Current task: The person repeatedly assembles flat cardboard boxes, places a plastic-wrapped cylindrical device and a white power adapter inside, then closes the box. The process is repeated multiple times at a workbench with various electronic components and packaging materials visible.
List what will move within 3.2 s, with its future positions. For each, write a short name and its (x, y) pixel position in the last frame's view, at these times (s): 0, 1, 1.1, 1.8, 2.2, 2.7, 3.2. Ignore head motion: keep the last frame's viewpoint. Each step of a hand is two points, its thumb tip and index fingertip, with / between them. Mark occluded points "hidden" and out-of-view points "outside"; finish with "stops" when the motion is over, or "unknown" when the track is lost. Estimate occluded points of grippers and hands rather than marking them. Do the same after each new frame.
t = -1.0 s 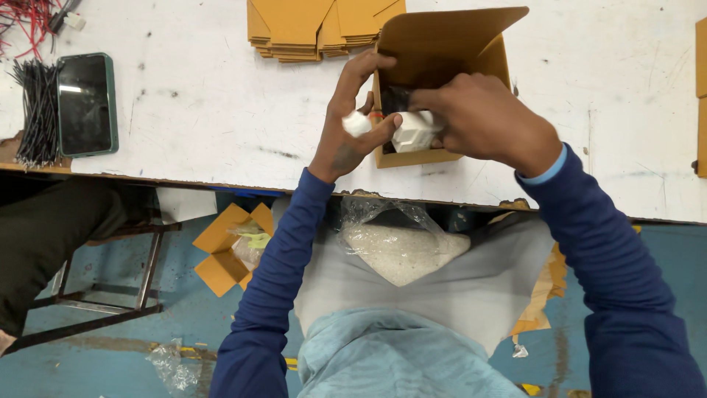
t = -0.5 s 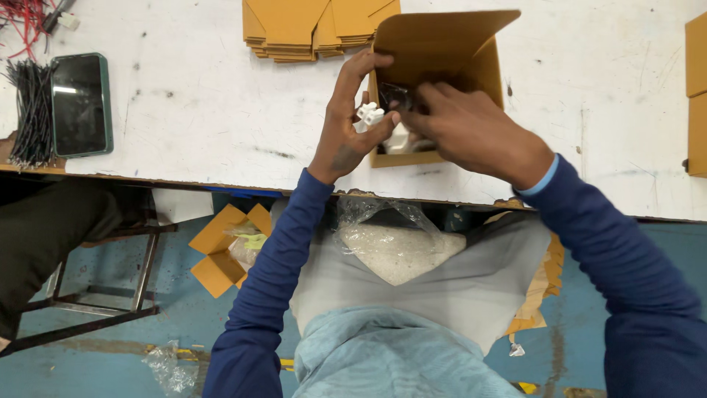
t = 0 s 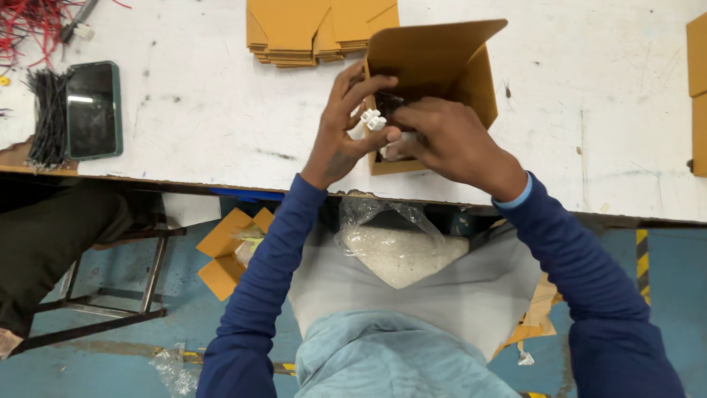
plastic-wrapped black cylindrical device: (391, 106) hidden hidden (403, 101) (406, 108) (398, 118) (398, 115)
left hand: (399, 134)/(391, 81) (394, 126)/(379, 88) (394, 123)/(376, 86) (407, 124)/(383, 88) stops
right hand: (389, 151)/(396, 129) (389, 112)/(393, 98) (391, 115)/(394, 106) (394, 117)/(393, 86) (400, 123)/(397, 90) (397, 114)/(394, 104) (409, 115)/(411, 103)

